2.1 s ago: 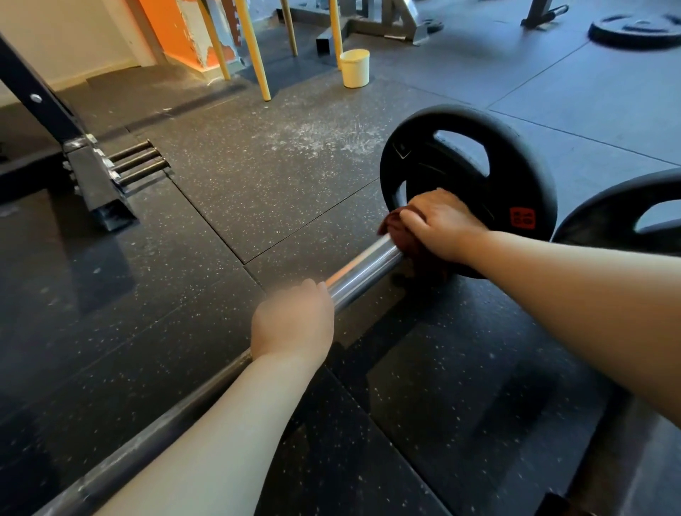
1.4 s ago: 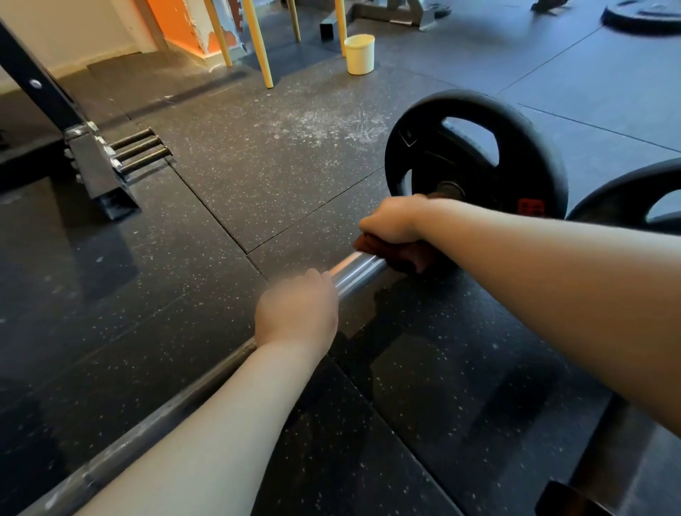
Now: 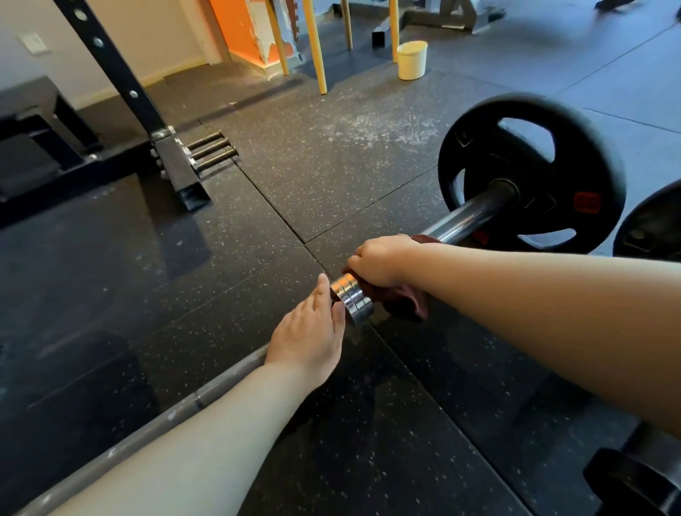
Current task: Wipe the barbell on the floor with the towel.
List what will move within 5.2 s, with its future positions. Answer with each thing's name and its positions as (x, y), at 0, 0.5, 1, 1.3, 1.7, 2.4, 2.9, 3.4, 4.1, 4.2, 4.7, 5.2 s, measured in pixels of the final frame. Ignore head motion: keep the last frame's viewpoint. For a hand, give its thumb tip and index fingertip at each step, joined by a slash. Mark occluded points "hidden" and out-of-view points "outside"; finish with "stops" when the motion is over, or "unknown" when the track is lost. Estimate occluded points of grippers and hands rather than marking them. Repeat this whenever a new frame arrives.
dark red towel: (398, 289) (381, 270) (370, 277) (357, 290) (306, 351) (316, 326) (281, 380) (275, 383) (300, 368) (284, 348) (285, 375) (286, 370)
left hand: (342, 300)/(322, 270) (335, 305)/(320, 277) (292, 330)/(283, 307) (276, 339)/(270, 324) (251, 358)/(251, 359) (242, 366)/(241, 371) (235, 373)/(237, 360) (240, 369)/(239, 366) stops
right hand: (351, 267)/(358, 271) (352, 264)/(348, 270) (322, 278)/(327, 288) (300, 304)/(309, 305) (272, 328)/(284, 329) (248, 365)/(255, 353) (252, 352)/(263, 347) (251, 353)/(261, 344) (277, 325)/(288, 326) (281, 355)/(284, 333) (268, 340)/(278, 334) (260, 344)/(270, 338)

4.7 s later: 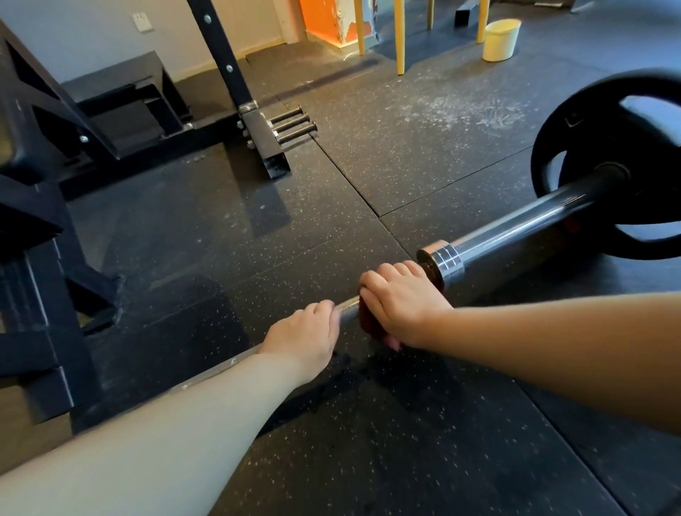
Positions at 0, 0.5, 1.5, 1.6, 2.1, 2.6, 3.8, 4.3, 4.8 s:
dark red towel: (376, 321) (377, 318) (356, 318) (369, 318) (375, 313) (377, 317) (363, 326) (353, 331) (347, 353)
left hand: (340, 308)/(334, 306) (338, 308)/(334, 306) (338, 306)/(331, 314) (338, 307)/(332, 305) (341, 307)/(334, 301) (341, 308)/(334, 304) (318, 321)/(315, 307) (293, 336)/(292, 322) (291, 339)/(289, 318)
right hand: (366, 288)/(370, 286) (358, 291)/(362, 289) (352, 298)/(342, 281) (365, 293)/(357, 275) (371, 290)/(370, 282) (369, 290)/(365, 280) (351, 294)/(355, 290) (341, 306)/(340, 293) (318, 310)/(328, 308)

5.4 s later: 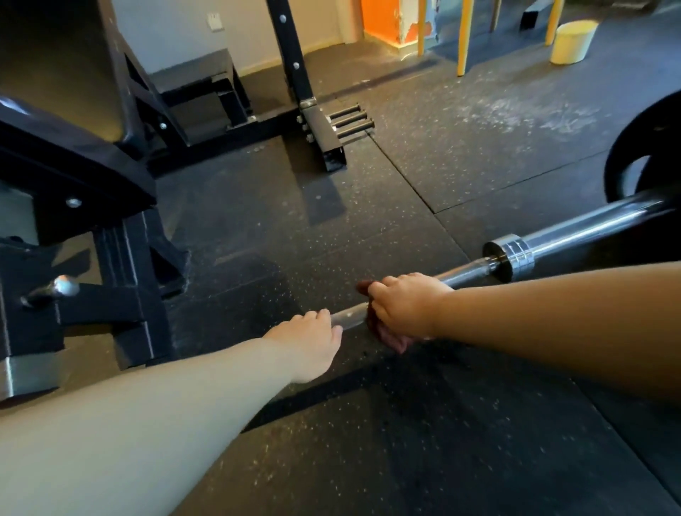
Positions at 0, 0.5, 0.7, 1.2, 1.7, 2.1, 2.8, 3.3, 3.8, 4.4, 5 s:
dark red towel: (387, 326) (365, 328) (390, 311) (418, 309) (417, 314) (398, 313) (356, 339) (357, 346) (392, 333) (383, 321) (358, 335)
left hand: (341, 323)/(330, 315) (332, 326)/(331, 302) (336, 321)/(331, 302) (331, 327)/(329, 302) (331, 326)/(328, 302) (323, 327)/(320, 304) (317, 314)/(317, 324) (318, 313)/(315, 325) (319, 313)/(315, 324) (318, 313)/(313, 319) (315, 317)/(312, 315)
right hand: (381, 314)/(375, 292) (355, 318)/(352, 298) (352, 313)/(352, 293) (361, 296)/(364, 299) (357, 305)/(358, 296) (361, 300)/(363, 298) (350, 292)/(356, 303) (338, 294)/(344, 294) (378, 271)/(384, 273) (338, 302)/(350, 304) (349, 308)/(357, 310)

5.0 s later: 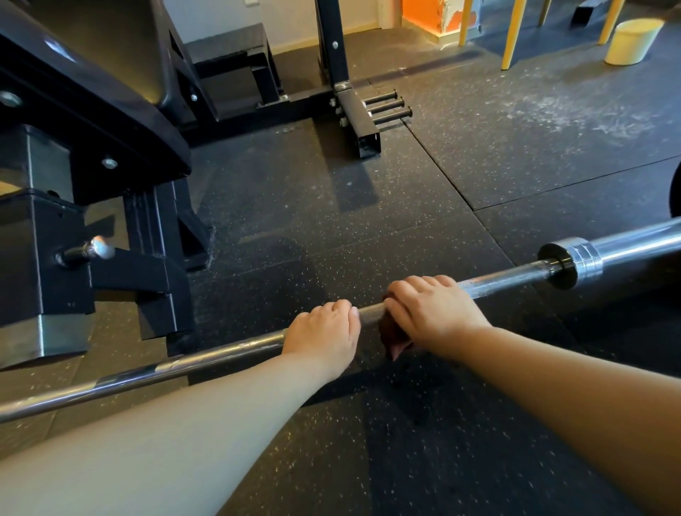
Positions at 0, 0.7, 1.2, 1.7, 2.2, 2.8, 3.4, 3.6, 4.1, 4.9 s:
dark red towel: (399, 330) (438, 322) (425, 328) (411, 334) (383, 332) (405, 242) (400, 295) (412, 294) (418, 293) (495, 272)
left hand: (355, 306)/(349, 305) (355, 310)/(349, 306) (356, 308)/(349, 308) (356, 307)/(348, 311) (347, 309)/(339, 311) (342, 314)/(338, 310) (350, 309)/(344, 313) (376, 306)/(368, 312) (377, 308)/(369, 317) (398, 300)/(393, 299)
right hand: (393, 300)/(399, 303) (444, 275)/(444, 289) (413, 293)/(417, 291) (389, 298)/(394, 298) (368, 316)/(373, 306) (415, 182)/(416, 201) (401, 293)/(396, 288) (392, 298)/(390, 292) (400, 297)/(403, 294) (434, 292)/(429, 284)

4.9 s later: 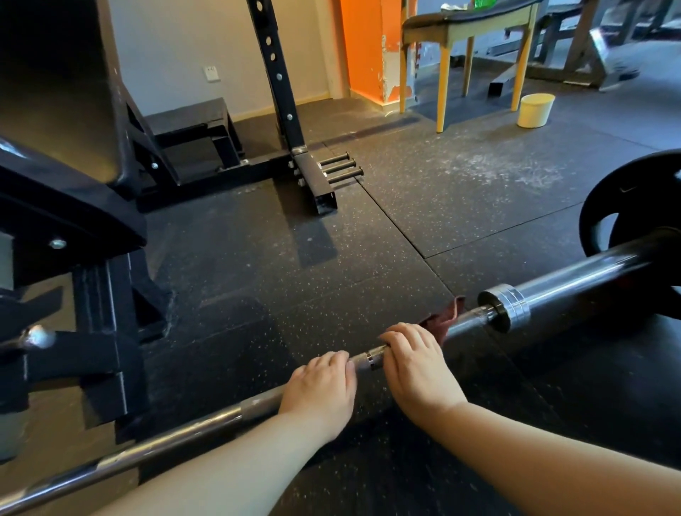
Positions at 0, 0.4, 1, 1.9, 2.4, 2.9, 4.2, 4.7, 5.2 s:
dark red towel: (438, 323) (450, 312) (396, 343) (408, 331) (402, 331) (371, 341) (342, 358) (336, 351) (328, 365)
left hand: (353, 360)/(351, 357) (353, 358)/(349, 361) (363, 353)/(355, 362) (359, 356)/(354, 351) (328, 371)/(324, 364) (313, 376)/(308, 369) (304, 373)/(297, 375) (303, 378)/(296, 379) (300, 379)/(294, 378)
right hand: (386, 349)/(383, 340) (414, 334)/(412, 332) (388, 351)/(383, 343) (394, 344)/(391, 343) (383, 350)/(383, 347) (357, 356)/(357, 357) (338, 370)/(339, 367) (335, 376)/(335, 370) (326, 376)/(329, 374)

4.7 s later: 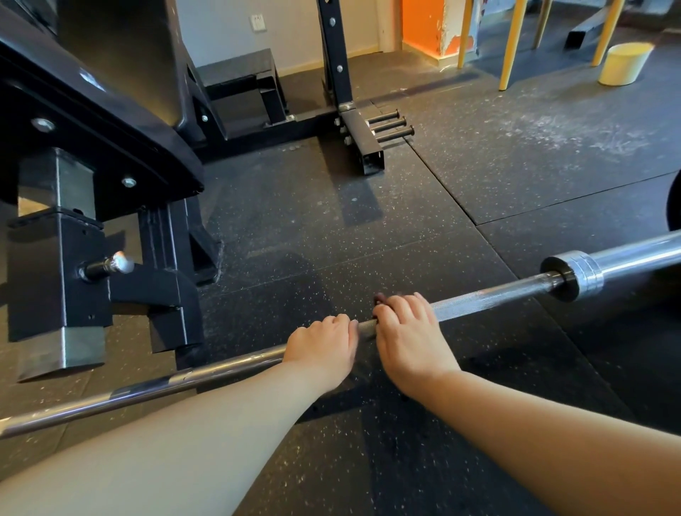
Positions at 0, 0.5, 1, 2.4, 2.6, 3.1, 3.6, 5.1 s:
dark red towel: (387, 303) (379, 315) (369, 322) (349, 327) (369, 313) (363, 318) (348, 321) hidden
left hand: (354, 325)/(345, 327) (350, 326)/(344, 326) (337, 324)/(329, 332) (332, 345)/(327, 337) (333, 327)/(325, 336) (348, 322)/(338, 332) (338, 326)/(332, 328) (322, 326)/(314, 342)
right hand: (386, 326)/(384, 322) (379, 325)/(379, 325) (369, 331)/(369, 322) (352, 331)/(353, 326) (372, 321)/(373, 312) (364, 319)/(361, 315) (346, 322)/(348, 322) (345, 346)/(327, 319)

